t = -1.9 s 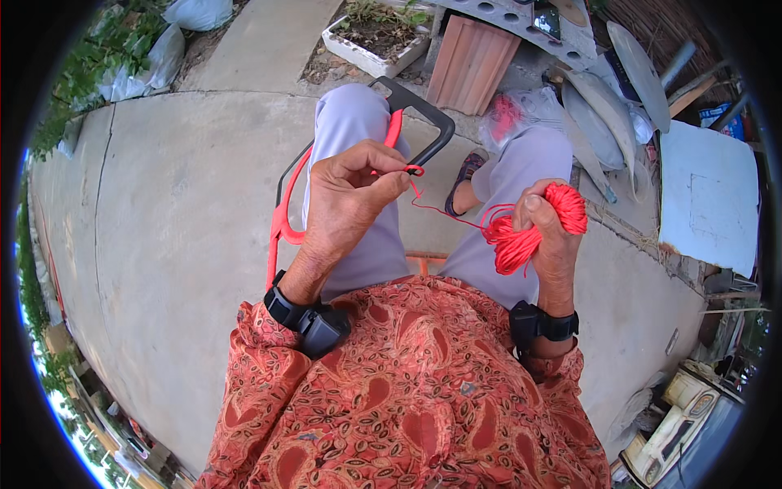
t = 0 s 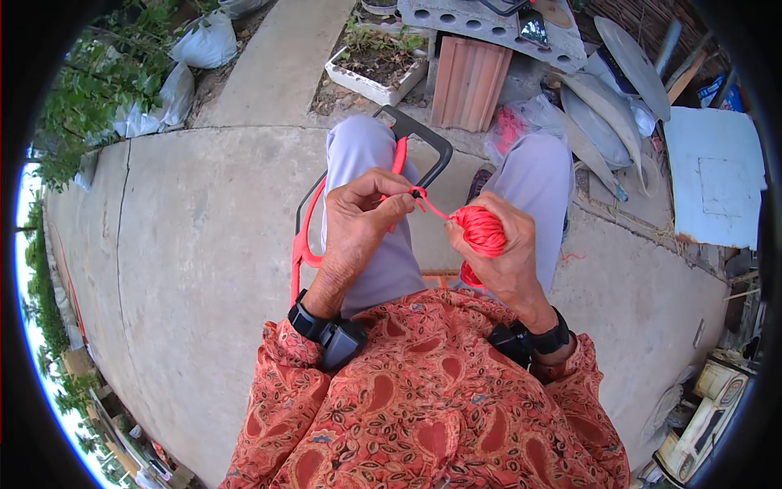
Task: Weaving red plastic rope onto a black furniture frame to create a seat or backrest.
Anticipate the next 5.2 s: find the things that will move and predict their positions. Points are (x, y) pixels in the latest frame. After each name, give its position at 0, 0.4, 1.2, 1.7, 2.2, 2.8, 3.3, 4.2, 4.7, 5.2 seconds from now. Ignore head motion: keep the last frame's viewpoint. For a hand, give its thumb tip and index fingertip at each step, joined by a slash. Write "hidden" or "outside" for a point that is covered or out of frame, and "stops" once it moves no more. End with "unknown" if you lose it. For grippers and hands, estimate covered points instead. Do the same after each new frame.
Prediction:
bundle of red plastic rope: (479, 238) (458, 222) (470, 233) (461, 227) (458, 226) (465, 250) (477, 242) (468, 242) (466, 250) (478, 253)
left hand: (410, 200)/(411, 197) (408, 194)/(413, 195) (417, 188)/(412, 200) (418, 190)/(414, 200) (420, 192)/(415, 201) (400, 176)/(396, 188) (400, 185)/(402, 185) (415, 232)/(415, 210) (410, 230)/(409, 220) (414, 226)/(417, 203)
right hand: (452, 232)/(468, 220) (436, 216)/(447, 204) (440, 221)/(451, 202) (431, 216)/(444, 202) (430, 217)/(441, 206) (440, 248)/(450, 242) (472, 218)/(470, 215) (472, 210)/(473, 224) (463, 226)/(462, 237) (473, 231)/(468, 234)

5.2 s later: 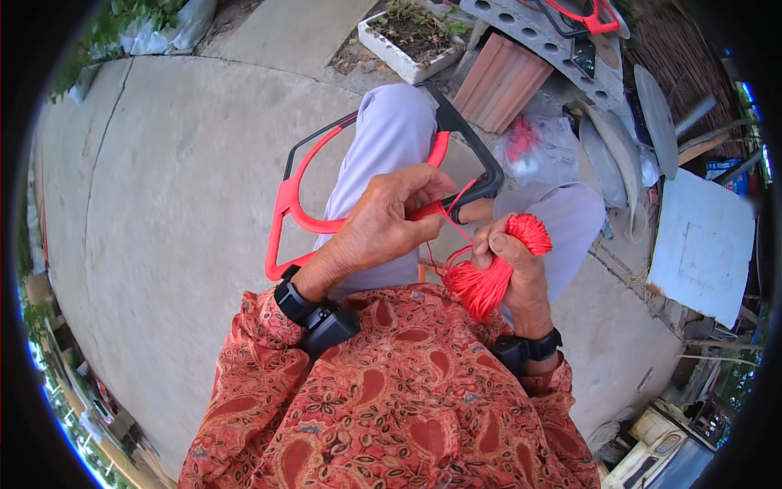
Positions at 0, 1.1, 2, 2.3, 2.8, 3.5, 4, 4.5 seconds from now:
black frame partly wrapped in red rope: (436, 154) (402, 160) (401, 174) (393, 171) (381, 164) (386, 168) (346, 155) (341, 159)
bundle of red plastic rope: (497, 263) (498, 194) (482, 233) (479, 232) (484, 216) (485, 211) (575, 313) (642, 284)
left hand: (437, 218)/(446, 195) (408, 188)/(416, 165) (448, 203)/(443, 200) (434, 188)/(438, 187) (392, 175)/(420, 169) (409, 176)/(418, 184) (352, 159)/(390, 166) (336, 166)/(374, 171)
right hand: (499, 240)/(490, 241) (490, 162)/(476, 157) (475, 207)/(464, 207) (472, 202)/(459, 202) (441, 210)/(442, 194) (444, 210)/(452, 199) (563, 357)/(580, 327) (680, 292)/(688, 234)

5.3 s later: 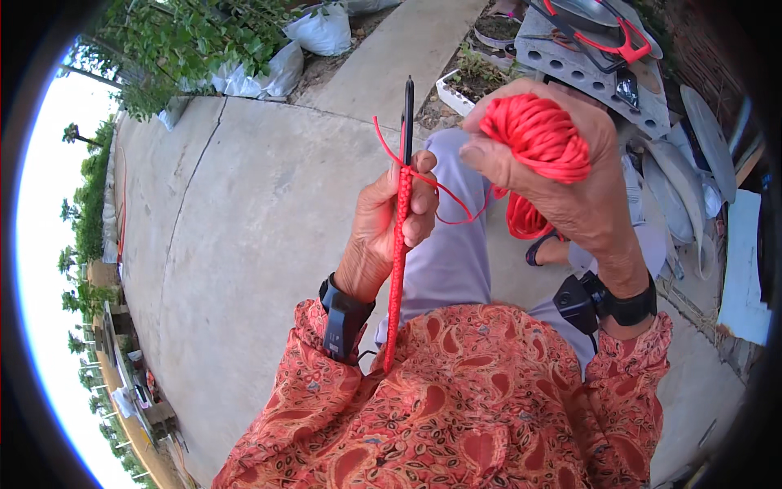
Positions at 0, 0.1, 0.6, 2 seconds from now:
bundle of red plastic rope: (533, 153) (494, 178) (474, 147) (511, 164)
right hand: (493, 141)/(499, 109) (441, 188)/(449, 157) (441, 159)/(449, 144) (469, 170)/(477, 159)

